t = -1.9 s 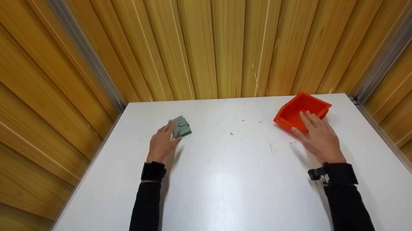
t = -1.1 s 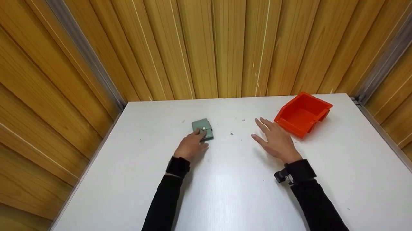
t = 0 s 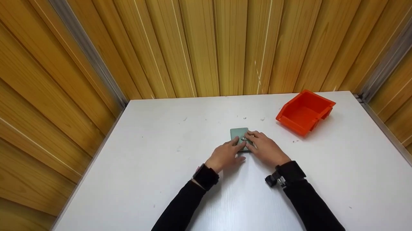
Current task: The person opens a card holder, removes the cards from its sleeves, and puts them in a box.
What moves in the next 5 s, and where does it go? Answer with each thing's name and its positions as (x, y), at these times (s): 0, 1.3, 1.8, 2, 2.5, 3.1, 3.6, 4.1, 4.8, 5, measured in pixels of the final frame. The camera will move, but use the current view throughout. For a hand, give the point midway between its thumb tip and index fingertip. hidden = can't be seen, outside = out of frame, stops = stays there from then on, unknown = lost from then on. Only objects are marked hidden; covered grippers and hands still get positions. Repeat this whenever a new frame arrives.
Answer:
left hand: (248, 152) (242, 137) (245, 136) (246, 136) (245, 136) (244, 137) (242, 138) (235, 138) (235, 138) (246, 138)
right hand: (249, 142) (249, 142) (254, 141) (254, 142) (254, 142) (255, 142) (264, 141) stops

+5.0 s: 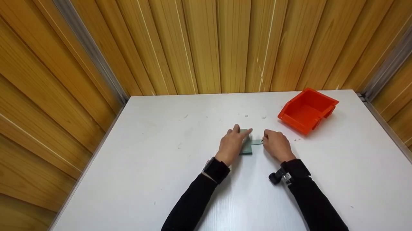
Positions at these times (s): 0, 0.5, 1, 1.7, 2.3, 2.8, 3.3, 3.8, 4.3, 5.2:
green card holder: (245, 143) (245, 144) (235, 143) (233, 143) (236, 144) (241, 145) stops
black VIP card: hidden hidden (239, 143) (239, 143) (241, 143) (247, 143) stops
left hand: (248, 136) (249, 141) (225, 137) (218, 144) (221, 145) (227, 146) (241, 145) (245, 143) (244, 140) (246, 140)
right hand: (267, 141) (268, 141) (268, 141) (269, 142) (260, 138) (254, 144) stops

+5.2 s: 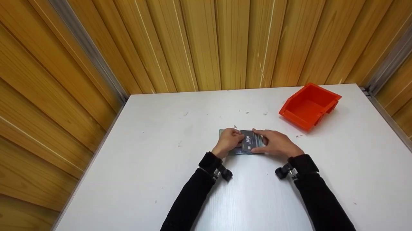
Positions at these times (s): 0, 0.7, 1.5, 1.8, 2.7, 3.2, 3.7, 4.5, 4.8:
black VIP card: (248, 141) (248, 141) (243, 141) (239, 141) (228, 134) (229, 127) (229, 126) (241, 132) (248, 137)
left hand: (247, 137) (247, 139) (242, 140) (238, 140) (227, 133) (228, 127) (228, 126) (240, 131) (248, 136)
right hand: (256, 142) (255, 143) (255, 143) (254, 143) (255, 143) (255, 143) (255, 143) (255, 124) (257, 126)

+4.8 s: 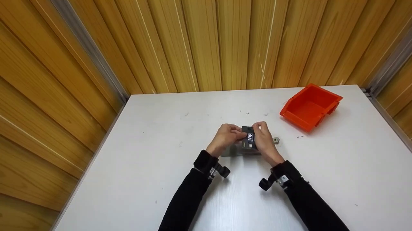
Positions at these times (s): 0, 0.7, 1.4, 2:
black VIP card: (249, 137) (252, 138) (262, 131) (278, 117)
left hand: (248, 136) (251, 136) (236, 145) (237, 145)
right hand: (258, 127) (259, 128) (270, 123) (286, 108)

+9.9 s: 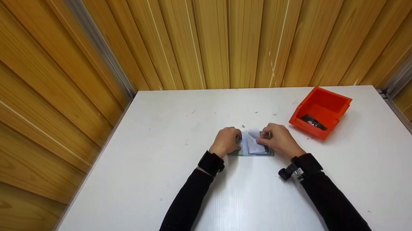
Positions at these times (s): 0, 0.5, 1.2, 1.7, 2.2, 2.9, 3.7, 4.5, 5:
black VIP card: hidden (257, 143) (257, 143) (257, 143) (257, 143) (258, 142) (258, 141) (241, 141) (237, 138)
left hand: (244, 145) (244, 139) (243, 137) (245, 145) (250, 143) (253, 138) (256, 142) (239, 142) (235, 138)
right hand: (263, 144) (255, 139) (249, 146) (263, 146) (267, 144) stops

